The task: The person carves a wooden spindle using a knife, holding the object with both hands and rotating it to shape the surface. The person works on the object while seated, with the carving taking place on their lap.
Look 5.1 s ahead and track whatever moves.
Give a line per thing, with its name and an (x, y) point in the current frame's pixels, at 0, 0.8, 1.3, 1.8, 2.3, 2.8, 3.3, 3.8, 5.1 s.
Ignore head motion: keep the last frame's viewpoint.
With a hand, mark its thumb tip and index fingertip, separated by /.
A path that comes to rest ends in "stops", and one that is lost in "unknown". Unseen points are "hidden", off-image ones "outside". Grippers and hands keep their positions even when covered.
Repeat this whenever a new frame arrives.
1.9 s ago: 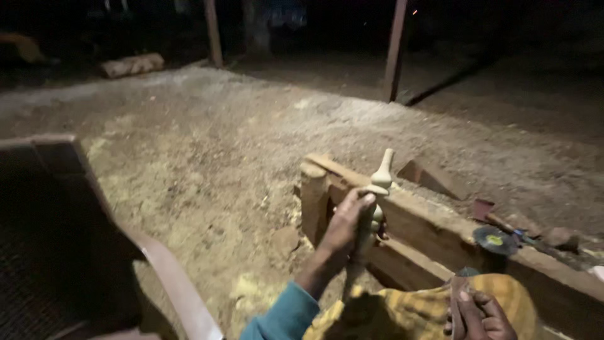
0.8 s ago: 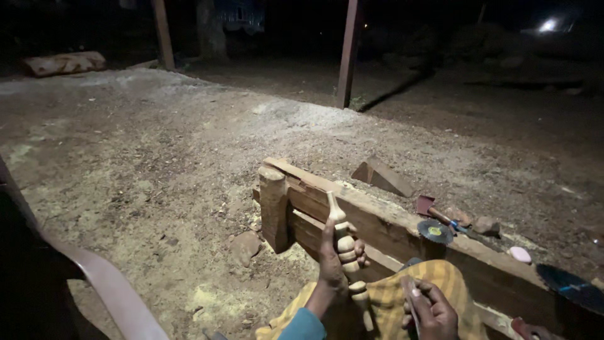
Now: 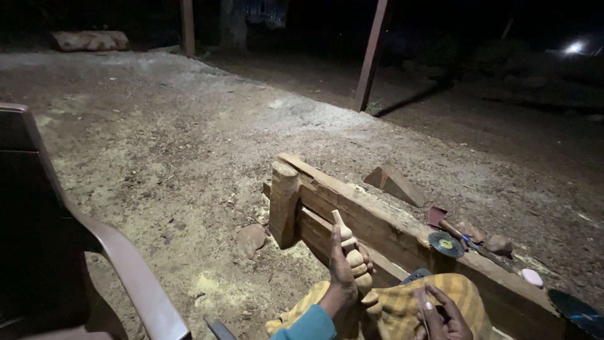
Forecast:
thin flat reddish-brown sanding strip: (423, 311) (417, 305) (420, 310) (426, 303) (410, 274) (412, 273) (407, 275) (406, 274) (403, 279)
left hand: (333, 227)/(358, 252) (329, 227)/(350, 245) (328, 228)/(350, 240) (338, 226)/(356, 242) (333, 229)/(356, 241) (339, 229)/(359, 234) (348, 227)/(360, 235) (352, 228)/(360, 239) (347, 223)/(359, 234)
right hand: (426, 304)/(429, 288) (420, 303)/(420, 289) (426, 306)/(427, 290) (431, 297)/(429, 283) (415, 263)/(410, 246) (417, 263)/(412, 246) (411, 267)/(405, 253) (411, 265)/(403, 250) (407, 265)/(402, 250)

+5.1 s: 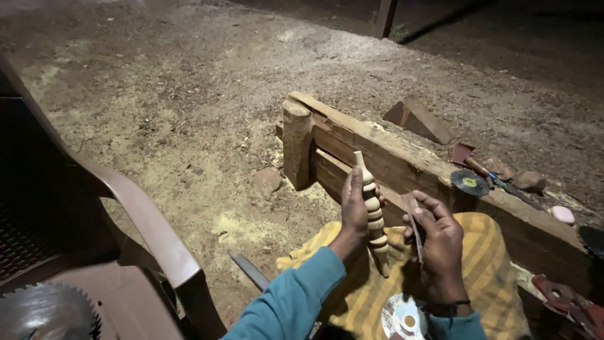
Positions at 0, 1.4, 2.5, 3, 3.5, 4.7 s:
turned wooden spindle: (374, 213) (392, 222) (389, 233) stops
thin flat reddish-brown sanding strip: (413, 223) (403, 210) (399, 207) (400, 206) stops
left hand: (355, 169)/(369, 180) (363, 174)/(391, 190) (378, 181)/(397, 188) stops
right hand: (418, 210)/(414, 195) (409, 206)/(404, 198) (402, 209)/(401, 200) (404, 208)/(404, 196) stops

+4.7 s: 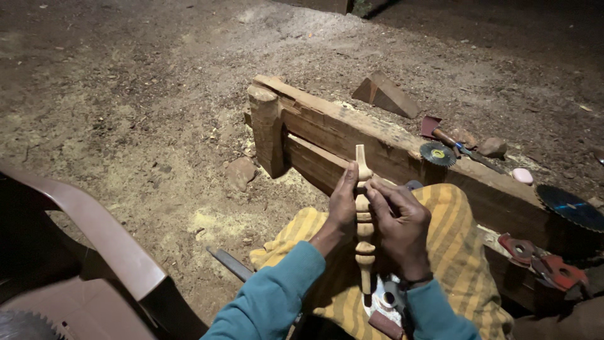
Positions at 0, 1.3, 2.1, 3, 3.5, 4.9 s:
left hand: (348, 165)/(369, 170) (346, 166)/(370, 172) (345, 165)/(371, 171) (345, 165)/(371, 173) (358, 165)/(378, 161) (352, 165)/(374, 163)

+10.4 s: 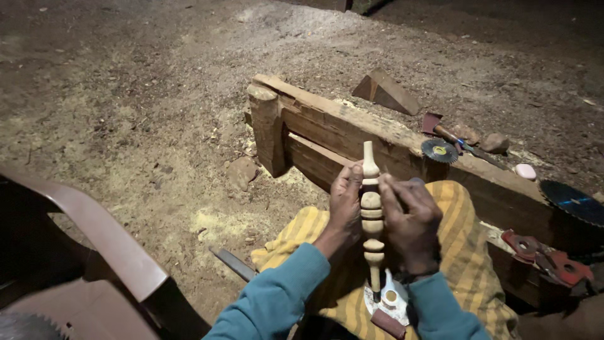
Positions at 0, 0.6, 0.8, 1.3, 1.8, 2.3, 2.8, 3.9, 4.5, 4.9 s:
thin flat reddish-brown sanding strip: (384, 177) (374, 185) (376, 184) (384, 180) (385, 179) (381, 182) (375, 185) (384, 180) (384, 180) (376, 187)

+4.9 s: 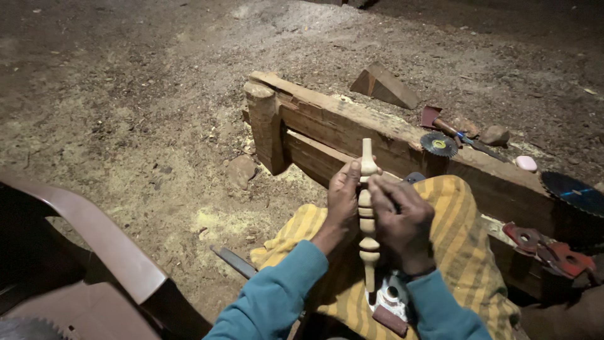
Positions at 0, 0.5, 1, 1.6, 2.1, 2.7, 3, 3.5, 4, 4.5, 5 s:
thin flat reddish-brown sanding strip: (373, 181) (379, 178) (375, 181) (368, 181) (369, 183) (384, 175) (383, 174) (372, 180) (376, 180) (400, 171) (385, 179)
left hand: (354, 163)/(372, 159) (365, 165)/(377, 159) (364, 165)/(378, 159) (360, 162)/(375, 157) (359, 163)/(375, 158) (360, 163)/(376, 157) (361, 162)/(376, 157) (356, 161)/(373, 158) (355, 161)/(374, 158) (355, 159)/(374, 156) (368, 162)/(373, 165)
right hand: (375, 186)/(376, 176) (380, 183)/(383, 173) (377, 184)/(378, 176) (373, 188)/(376, 177) (375, 187)/(374, 175) (387, 179)/(388, 170) (385, 182)/(386, 172) (375, 184)/(377, 176) (380, 183)/(378, 175) (407, 174)/(403, 165) (389, 181)/(387, 169)

